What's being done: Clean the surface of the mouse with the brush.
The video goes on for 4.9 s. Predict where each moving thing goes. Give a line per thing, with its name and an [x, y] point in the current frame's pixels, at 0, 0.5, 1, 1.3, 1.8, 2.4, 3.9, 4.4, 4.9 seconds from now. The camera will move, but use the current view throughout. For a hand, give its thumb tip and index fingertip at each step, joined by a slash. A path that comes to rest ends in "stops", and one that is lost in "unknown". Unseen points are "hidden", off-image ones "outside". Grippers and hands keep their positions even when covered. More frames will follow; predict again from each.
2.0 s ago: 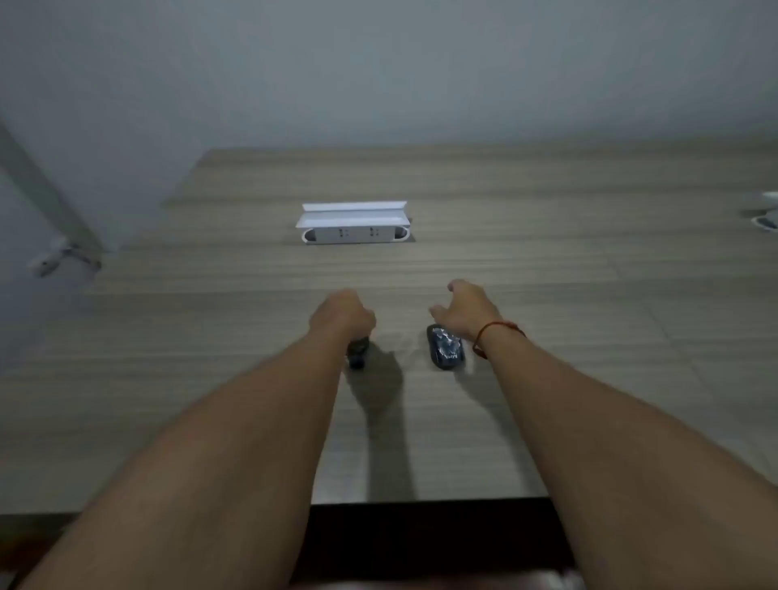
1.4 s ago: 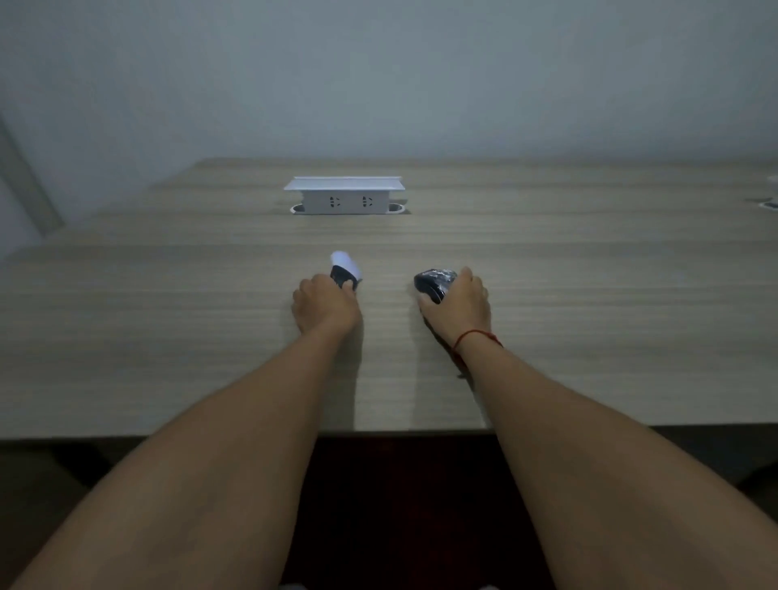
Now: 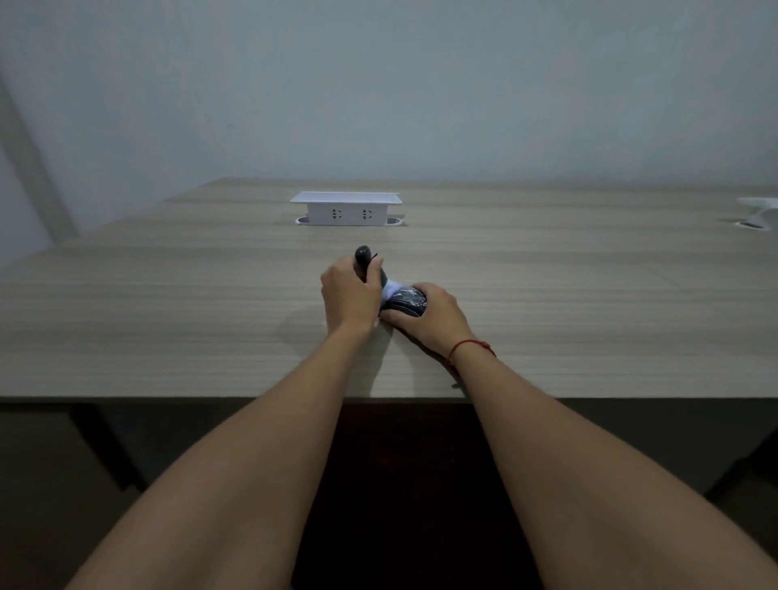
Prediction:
black brush with white bristles: [374, 271] [368, 258] [363, 261] [370, 276] [380, 270] [380, 274] [377, 278] [400, 272] [396, 265]
left hand: [377, 253]/[368, 273] [370, 240]/[365, 263] [363, 243]/[360, 262] [374, 264]/[365, 279] [386, 254]/[377, 271] [385, 262]/[376, 273] [381, 264]/[376, 278] [403, 256]/[393, 271] [400, 250]/[390, 265]
right hand: [382, 316]/[401, 302] [386, 309]/[411, 286] [385, 312]/[408, 297] [392, 314]/[407, 300] stops

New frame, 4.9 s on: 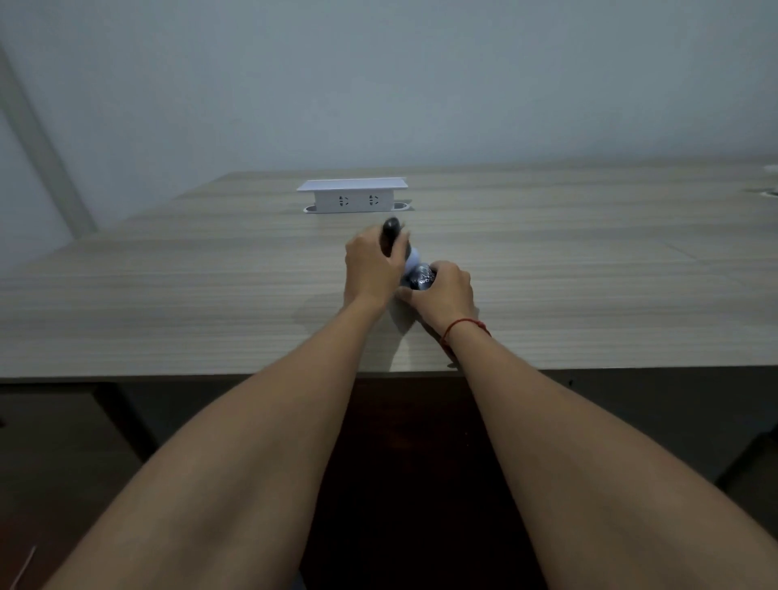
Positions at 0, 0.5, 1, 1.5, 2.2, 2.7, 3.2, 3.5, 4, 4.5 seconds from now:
black brush with white bristles: [397, 243] [388, 253] [373, 258] [358, 256] [373, 237] [372, 261] [374, 266] [398, 249] [396, 251] [376, 261]
dark computer mouse: [421, 277] [419, 277] [413, 278] [403, 281] [407, 280] [412, 284] [413, 281] [420, 280] [422, 281] [412, 281]
left hand: [402, 229]/[393, 245] [392, 243]/[385, 253] [381, 248]/[374, 260] [364, 245]/[354, 256] [373, 220]/[368, 236] [373, 245]/[367, 262] [382, 249]/[372, 269] [400, 232]/[391, 256] [395, 231]/[389, 251] [388, 250]/[379, 271]
right hand: [396, 288]/[417, 284] [396, 290]/[418, 282] [394, 294]/[420, 275] [391, 296]/[420, 263] [388, 293]/[417, 279] [383, 308]/[432, 253] [386, 294]/[410, 279] [386, 293]/[409, 284] [389, 294]/[414, 285] [385, 298]/[420, 266]

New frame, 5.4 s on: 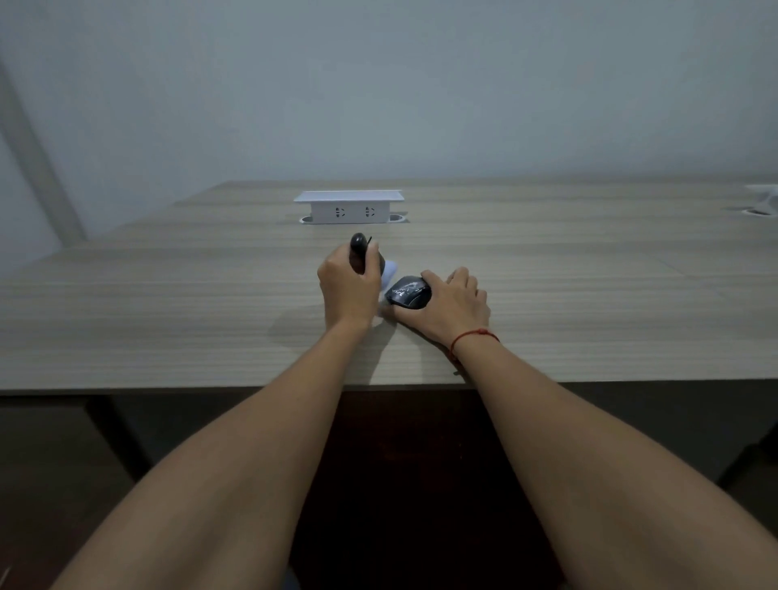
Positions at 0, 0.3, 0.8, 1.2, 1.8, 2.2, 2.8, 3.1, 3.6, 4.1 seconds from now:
black brush with white bristles: [371, 258] [373, 274] [369, 271] [370, 270] [375, 253] [366, 269] [401, 264] [368, 269] [402, 259] [402, 259]
left hand: [371, 241]/[367, 263] [381, 264]/[372, 281] [370, 254]/[366, 276] [378, 261]/[370, 276] [379, 239]/[376, 258] [374, 258]/[371, 275] [406, 253]/[399, 265] [374, 254]/[366, 270] [406, 248]/[396, 258] [405, 249]/[397, 259]
right hand: [381, 307]/[423, 284] [387, 304]/[422, 269] [390, 305]/[414, 270] [410, 295]/[424, 273] [419, 289]/[423, 272] [420, 290]/[422, 272] [417, 290]/[423, 274] [416, 290]/[422, 273] [409, 296]/[422, 290] [409, 297]/[422, 291]

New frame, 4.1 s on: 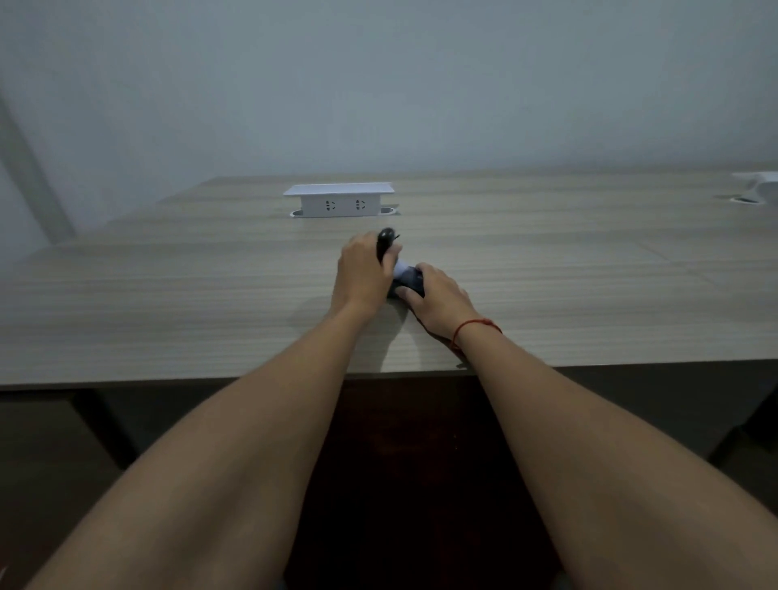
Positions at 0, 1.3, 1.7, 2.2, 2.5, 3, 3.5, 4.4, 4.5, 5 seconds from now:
black brush with white bristles: [389, 249] [375, 255] [358, 256] [369, 271] [393, 246] [381, 256] [368, 272] [365, 258] [364, 256] [352, 260]
left hand: [392, 239]/[385, 249] [379, 248]/[373, 257] [367, 252]/[360, 261] [373, 254]/[365, 269] [399, 233]/[394, 238] [387, 246]/[378, 255] [375, 261]/[367, 275] [372, 250]/[359, 259] [370, 242]/[360, 252] [356, 246]/[348, 256]
right hand: [398, 287]/[410, 281] [398, 290]/[410, 284] [396, 294]/[407, 278] [448, 270]/[444, 271] [397, 283]/[422, 280] [392, 293]/[414, 272] [392, 296]/[409, 286] [393, 300]/[411, 276] [395, 299]/[411, 275] [396, 287]/[422, 277]

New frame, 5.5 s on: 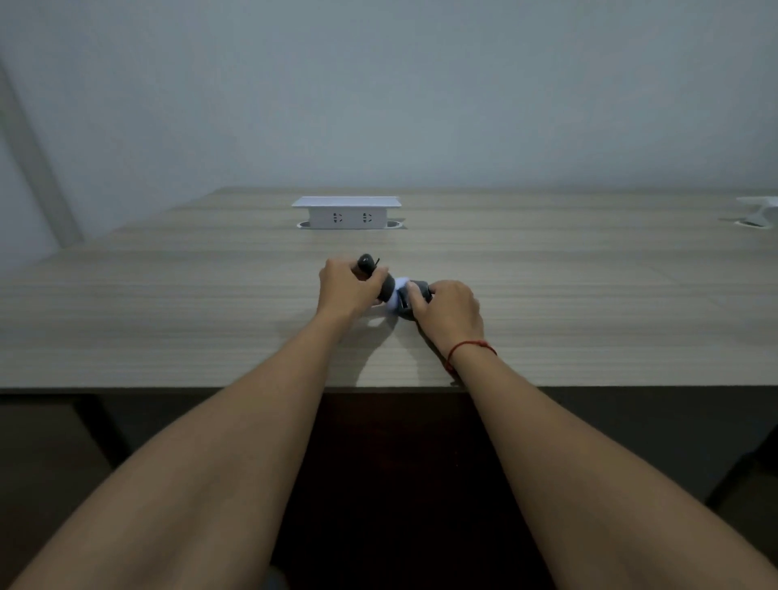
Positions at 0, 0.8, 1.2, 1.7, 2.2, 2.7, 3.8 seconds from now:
black brush with white bristles: [382, 282] [370, 286] [374, 290] [360, 252] [363, 266] [364, 284] [372, 286]
dark computer mouse: [415, 299] [411, 297] [411, 298] [391, 298] [390, 300] [407, 298] [408, 299]
left hand: [385, 267]/[378, 277] [374, 268]/[367, 277] [377, 278]/[370, 281] [363, 233]/[359, 247] [372, 257]/[361, 266] [373, 270]/[353, 283] [377, 266]/[370, 279]
right hand: [409, 280]/[423, 306] [411, 279]/[424, 303] [412, 279]/[423, 306] [390, 307]/[406, 298] [390, 309]/[398, 302] [422, 290]/[418, 289] [380, 313]/[409, 286]

